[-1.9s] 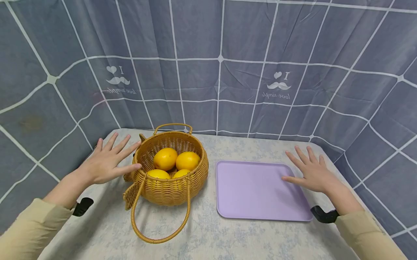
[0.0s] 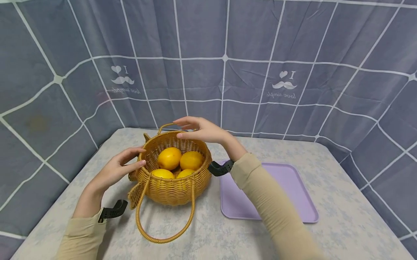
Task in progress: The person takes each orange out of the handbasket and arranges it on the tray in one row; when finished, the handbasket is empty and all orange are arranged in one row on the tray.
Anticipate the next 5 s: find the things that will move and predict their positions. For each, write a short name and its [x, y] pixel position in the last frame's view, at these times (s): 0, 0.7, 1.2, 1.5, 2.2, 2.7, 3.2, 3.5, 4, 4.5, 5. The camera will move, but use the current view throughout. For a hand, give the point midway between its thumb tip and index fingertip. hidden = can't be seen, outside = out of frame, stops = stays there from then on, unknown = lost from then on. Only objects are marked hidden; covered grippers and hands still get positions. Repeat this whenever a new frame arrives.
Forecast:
right hand: [174, 129] [149, 147] [153, 159] [156, 162] [162, 163] [164, 162] [166, 162] [165, 162] [164, 163] [165, 159] [163, 153]

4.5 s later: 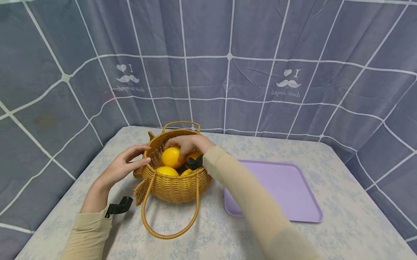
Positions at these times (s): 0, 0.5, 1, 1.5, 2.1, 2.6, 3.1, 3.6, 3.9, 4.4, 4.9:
orange: [173, 157] [171, 153] [174, 142] [194, 133] [227, 141] [237, 160] [236, 168] [234, 172] [234, 173] stops
right hand: [169, 157] [167, 151] [171, 139] [193, 131] [228, 140] [237, 159] [235, 166] [231, 170] stops

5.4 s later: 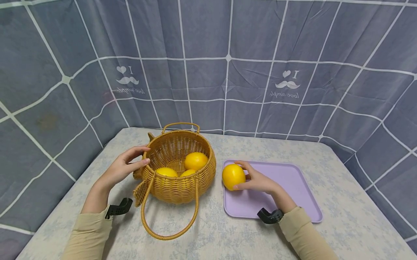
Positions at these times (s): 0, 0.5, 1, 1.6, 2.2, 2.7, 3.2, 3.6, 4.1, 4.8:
right hand: [232, 175] [233, 176] [234, 177] [236, 172] [227, 147] [196, 137] [173, 142] [168, 148] [172, 157] [176, 164]

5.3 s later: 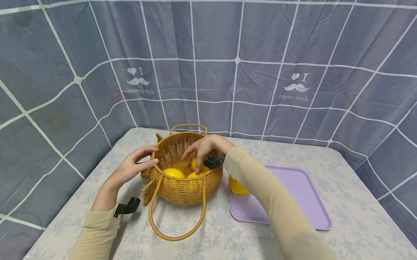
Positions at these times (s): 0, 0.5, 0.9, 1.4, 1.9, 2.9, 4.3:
orange: [201, 164] [201, 164] [199, 164] [198, 166] [199, 166] [196, 164] [223, 137]
right hand: [185, 166] [187, 167] [188, 167] [190, 165] [192, 168] [188, 165] [224, 132]

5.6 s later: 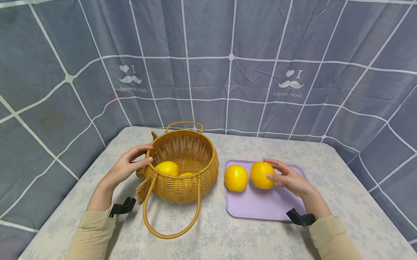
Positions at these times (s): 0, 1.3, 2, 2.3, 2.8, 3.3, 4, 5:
right hand: [264, 169] [261, 178] [260, 177] [260, 178] [260, 179] [261, 179] [262, 178] [211, 134]

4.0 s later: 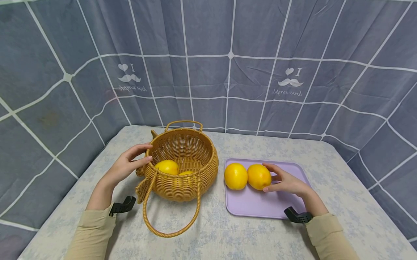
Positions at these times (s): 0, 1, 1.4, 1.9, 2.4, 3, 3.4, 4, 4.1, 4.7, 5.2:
right hand: [262, 177] [210, 132] [174, 138] [160, 155] [157, 165] [162, 164] [164, 160] [164, 163] stops

